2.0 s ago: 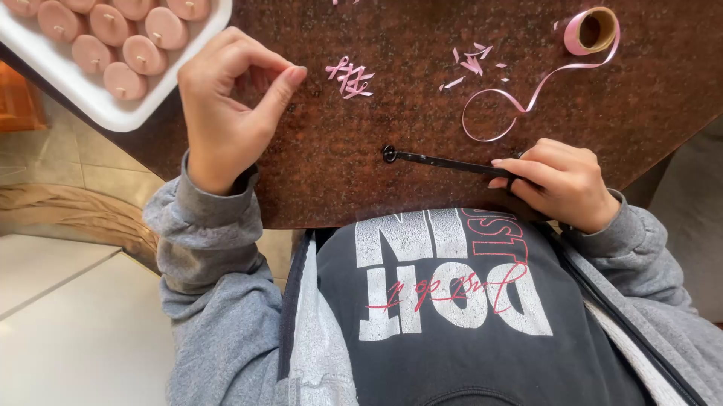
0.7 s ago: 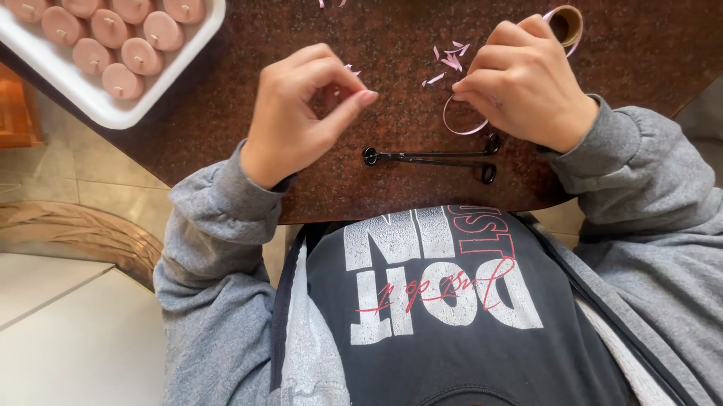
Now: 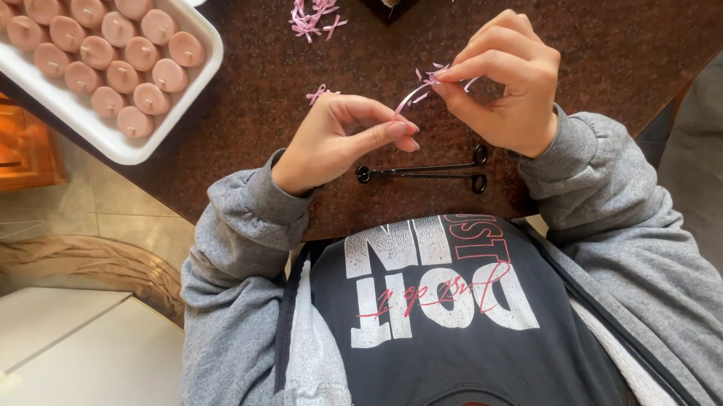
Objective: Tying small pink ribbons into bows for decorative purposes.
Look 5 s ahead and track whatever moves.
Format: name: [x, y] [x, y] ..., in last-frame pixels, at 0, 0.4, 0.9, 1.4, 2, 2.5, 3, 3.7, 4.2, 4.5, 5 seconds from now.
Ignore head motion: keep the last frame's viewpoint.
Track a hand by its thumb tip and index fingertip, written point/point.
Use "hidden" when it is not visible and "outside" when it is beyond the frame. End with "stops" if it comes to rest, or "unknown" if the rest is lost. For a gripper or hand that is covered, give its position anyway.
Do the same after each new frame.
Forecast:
pink ribbon spool: [517, 51] [517, 51] [517, 51] [517, 51] [501, 121] [525, 98] [532, 40] [551, 32] stops
thin pink ribbon strand: [417, 91] [455, 94] [430, 85] [426, 152] [447, 132] [465, 148] [446, 139] [435, 119] [426, 146] [428, 138] [419, 123]
left hand: [405, 132]/[415, 131] [394, 157]/[409, 152] [364, 194]/[381, 185] [335, 250]/[351, 251] [450, 157]/[458, 96] [424, 167]/[428, 179] [366, 202]/[363, 221] [413, 135]/[421, 144] [425, 149]/[428, 153] [418, 147]/[427, 143] [414, 130]/[419, 111]
right hand: [431, 75]/[442, 79] [524, 43]/[529, 46] [496, 52]/[505, 46] [532, 106]/[512, 40] [490, 158]/[489, 94] [512, 118]/[515, 73] [527, 64]/[532, 18] [447, 101]/[465, 111] [428, 142]/[429, 146] [438, 134]/[435, 138] [431, 122]/[428, 122]

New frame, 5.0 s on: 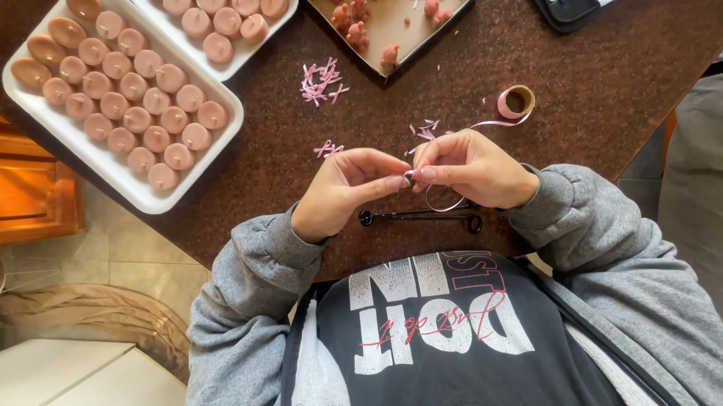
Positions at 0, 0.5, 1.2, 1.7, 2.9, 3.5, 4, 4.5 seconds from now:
thin pink ribbon strand: [410, 175] [411, 170] [408, 167] [407, 165] [403, 156] [410, 152] stops
left hand: [404, 183]/[408, 166] [409, 179]/[411, 162] [405, 172]/[412, 161] [402, 165]/[412, 160] [393, 159]/[401, 158] [398, 157]/[404, 153] [390, 158]/[403, 149] [392, 157]/[402, 148]
right hand: [420, 174]/[417, 174] [411, 178]/[412, 179] [410, 177]/[416, 174] [408, 175]/[415, 174] [410, 162]/[408, 154] [412, 152]/[414, 151] [413, 146]/[409, 146] [412, 146]/[414, 147]

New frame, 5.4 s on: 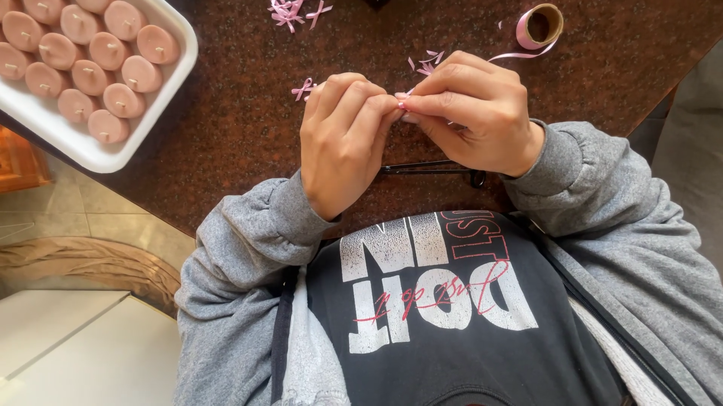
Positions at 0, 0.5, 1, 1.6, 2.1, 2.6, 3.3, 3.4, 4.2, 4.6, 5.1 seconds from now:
thin pink ribbon strand: [402, 106] [401, 114] [400, 106] [395, 110] [396, 119] [397, 141] [411, 117] [413, 115] [409, 110] stops
left hand: [397, 106]/[392, 107] [395, 115]/[384, 127] [395, 131]/[395, 131] [392, 131]/[389, 135] [394, 143]/[392, 147] [394, 159]/[393, 158] [406, 134]/[404, 134] [409, 131]/[410, 130] [399, 136]/[403, 126] [397, 129]/[403, 117] [396, 131]/[402, 121]
right hand: [408, 107]/[402, 101] [412, 119]/[401, 111] [410, 124]/[399, 118] [421, 119]/[410, 114] [420, 136]/[400, 135] [424, 153]/[406, 154] [419, 134]/[413, 131] [417, 131]/[416, 129] [413, 127]/[417, 127] stops

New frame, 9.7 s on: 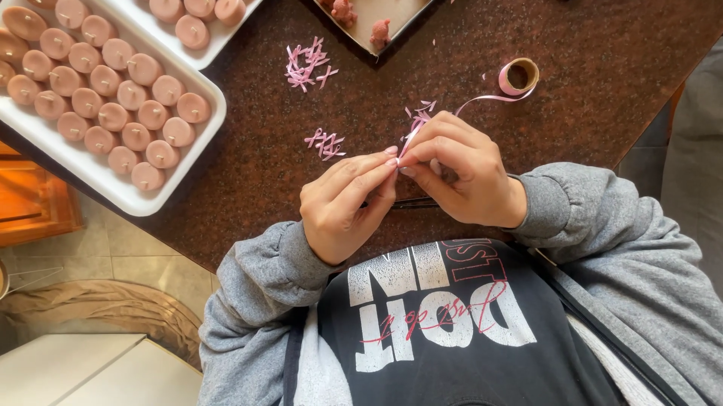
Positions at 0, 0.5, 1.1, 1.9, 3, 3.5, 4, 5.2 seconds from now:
thin pink ribbon strand: [403, 152] [398, 148] [400, 146] [395, 149] [396, 145] [395, 148] [397, 148] [411, 182]
left hand: [391, 164]/[396, 166] [388, 158]/[391, 158] [384, 161]/[381, 142] [385, 159]/[384, 147] [385, 153]/[379, 143] [389, 155]/[381, 142] [387, 150]/[380, 135] [403, 176]/[399, 180]
right hand: [401, 162]/[402, 164] [402, 155]/[402, 159] [407, 147]/[409, 154] [398, 165]/[397, 138] [403, 144]/[408, 136] [398, 144]/[405, 142] [404, 147]/[404, 138] [416, 167]/[420, 176]

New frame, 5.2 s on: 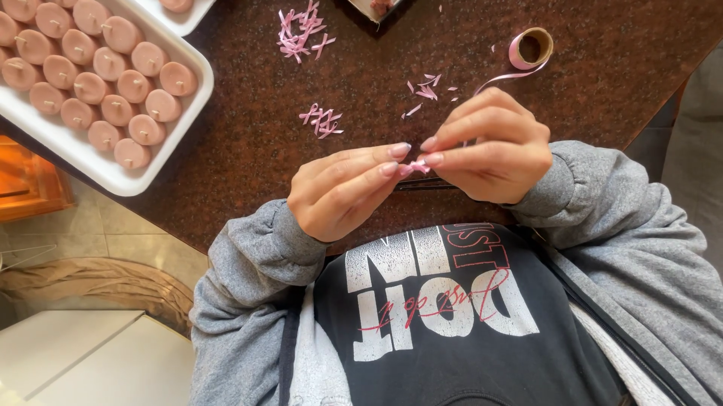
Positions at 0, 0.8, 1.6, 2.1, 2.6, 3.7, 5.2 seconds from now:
thin pink ribbon strand: [416, 167] [391, 141] [416, 124] [399, 144] [421, 170] [422, 155] [425, 141]
left hand: [407, 161]/[404, 166] [349, 152]/[320, 154] [391, 149]/[404, 157] [399, 167]/[406, 165] [411, 184]/[416, 172] [427, 180]/[433, 142] [411, 169]/[410, 164]
right hand: [422, 151]/[426, 161] [427, 133]/[432, 136] [438, 102]/[445, 105] [446, 145]/[407, 131] [430, 175]/[429, 175] [430, 167]/[429, 156] [435, 137]/[428, 124]

